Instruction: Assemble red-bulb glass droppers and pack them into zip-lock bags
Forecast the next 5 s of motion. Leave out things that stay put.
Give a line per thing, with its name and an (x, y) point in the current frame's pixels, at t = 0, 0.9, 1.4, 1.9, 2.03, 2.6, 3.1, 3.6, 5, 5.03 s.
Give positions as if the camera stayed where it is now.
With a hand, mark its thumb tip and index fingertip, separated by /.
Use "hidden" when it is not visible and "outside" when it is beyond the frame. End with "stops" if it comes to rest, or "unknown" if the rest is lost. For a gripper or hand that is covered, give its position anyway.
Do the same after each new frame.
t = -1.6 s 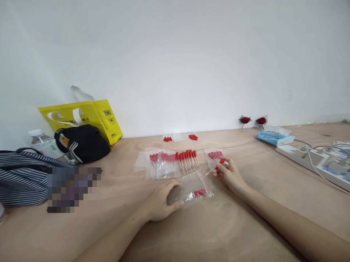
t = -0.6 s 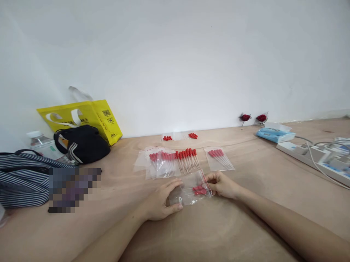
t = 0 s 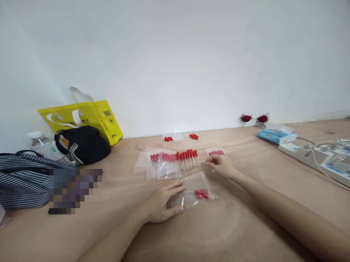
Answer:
red-bulb glass dropper: (198, 160) (207, 155) (214, 174) (195, 188) (192, 185) (192, 188) hidden hidden hidden hidden
red-bulb glass dropper: hidden hidden hidden (192, 160) (192, 160) (192, 160) (192, 160) (192, 160) (192, 184) (192, 184)
red-bulb glass dropper: hidden hidden hidden (195, 160) (195, 160) (195, 160) (195, 160) (196, 158) (203, 160) (203, 160)
right hand: (205, 165)/(206, 166) (210, 144)/(211, 141) (221, 164)/(222, 165) (204, 183)/(206, 185) (201, 180)/(201, 187) (203, 178)/(203, 181) (194, 156)/(195, 155) (192, 147)/(194, 147) (200, 179)/(203, 178) (200, 179)/(204, 179)

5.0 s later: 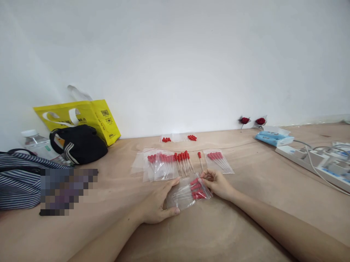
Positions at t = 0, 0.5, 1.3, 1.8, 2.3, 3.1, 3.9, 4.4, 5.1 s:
clear zip-lock bag: (189, 192) (189, 193) (188, 194) (188, 194) (188, 193) (188, 193) (188, 191) (188, 188) (207, 169)
red-bulb glass dropper: (201, 162) (201, 162) (215, 169) (219, 170) (217, 168) (196, 183) (185, 184) hidden hidden
left hand: (176, 212)/(179, 180) (175, 201)/(181, 188) (172, 201)/(180, 189) (172, 205)/(179, 188) (172, 204)/(177, 186) (172, 204)/(179, 185) (172, 204)/(180, 186) (176, 205)/(181, 189) (137, 162)/(134, 162)
right hand: (197, 181)/(201, 180) (203, 164)/(202, 163) (218, 158)/(221, 154) (223, 161)/(229, 158) (222, 163)/(227, 161) (201, 180)/(205, 178) (197, 173)/(197, 176) (198, 187)/(206, 187) (209, 153)/(209, 153)

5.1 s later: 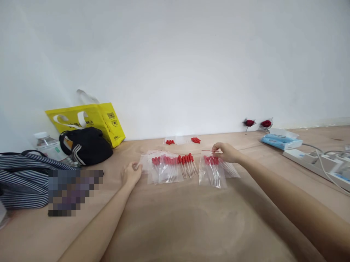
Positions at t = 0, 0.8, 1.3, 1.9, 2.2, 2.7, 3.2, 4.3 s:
clear zip-lock bag: (212, 172) (213, 163) stops
clear zip-lock bag: (146, 163) (142, 163) (128, 154) (186, 197) (184, 196) (196, 200) (197, 200) (196, 198)
red-bulb glass dropper: (194, 164) (194, 164) (194, 164) (194, 164) (198, 169) (204, 162) (222, 176) (220, 175)
left hand: (142, 164)/(139, 163) (138, 165)/(135, 166) (124, 157)/(122, 157) (180, 191)/(178, 190) (193, 212)/(199, 198) (201, 214)/(206, 199) (190, 217)/(196, 199) (186, 214)/(189, 192)
right hand: (214, 155)/(214, 155) (200, 180)/(199, 178) (201, 172)/(202, 175) (204, 176)/(205, 179) (198, 163)/(202, 162) (202, 160)/(202, 162) (223, 167)/(224, 161) (229, 164)/(228, 163)

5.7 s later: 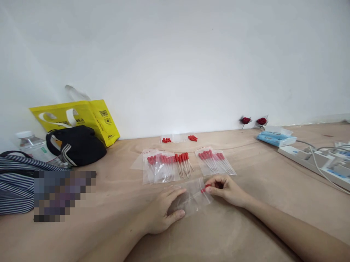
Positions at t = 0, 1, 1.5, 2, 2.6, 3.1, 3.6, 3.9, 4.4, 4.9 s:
red-bulb glass dropper: (199, 193) (194, 199) (192, 201) (191, 199) (190, 202) (192, 201) hidden hidden hidden hidden
red-bulb glass dropper: (189, 163) (189, 163) (189, 163) (189, 163) (189, 162) (215, 176) (197, 189) (190, 195) hidden hidden
left hand: (183, 214)/(187, 192) (179, 215)/(185, 197) (177, 215)/(183, 198) (177, 217)/(184, 199) (177, 208)/(183, 204) (179, 209)/(185, 201) (180, 208)/(185, 192) (180, 207)/(186, 194) stops
right hand: (206, 191)/(207, 192) (206, 198)/(204, 204) (203, 195)/(205, 200) (201, 167)/(202, 170) (187, 154)/(189, 157) (221, 166)/(225, 166) (202, 185)/(205, 188) (201, 187)/(206, 198) (192, 163)/(191, 159) unknown

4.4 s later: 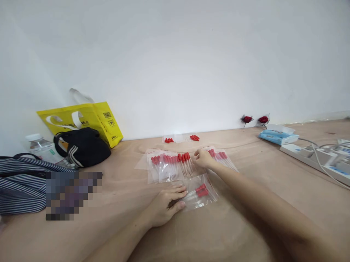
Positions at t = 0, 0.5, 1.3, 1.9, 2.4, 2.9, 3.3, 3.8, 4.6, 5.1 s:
red-bulb glass dropper: (191, 163) (196, 167) (209, 178) (196, 192) hidden hidden hidden hidden hidden hidden
red-bulb glass dropper: hidden hidden (190, 164) (190, 164) (190, 164) (193, 156) (223, 171) (208, 180) (195, 188) hidden
left hand: (185, 205)/(191, 194) (185, 207)/(191, 194) (184, 204)/(189, 184) (184, 204)/(188, 188) (185, 204)/(191, 193) (185, 206)/(191, 193) (184, 204)/(190, 192) (184, 205)/(189, 187) (184, 206)/(189, 190) (185, 206)/(191, 191)

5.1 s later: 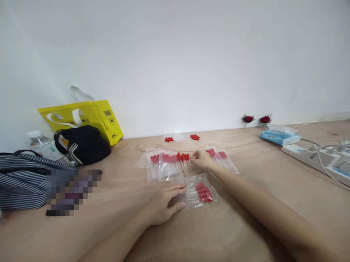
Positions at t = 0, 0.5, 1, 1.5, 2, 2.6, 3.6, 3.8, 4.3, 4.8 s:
red-bulb glass dropper: (190, 164) (192, 157) (223, 171) (204, 180) (193, 187) hidden hidden hidden hidden hidden
right hand: (192, 162)/(193, 159) (191, 155)/(190, 152) (225, 165)/(228, 158) (211, 173)/(213, 170) (202, 179)/(199, 182) (203, 180)/(204, 185) (203, 184)/(204, 182) (202, 182)/(205, 181) (208, 173)/(214, 182) (204, 185)/(209, 188)

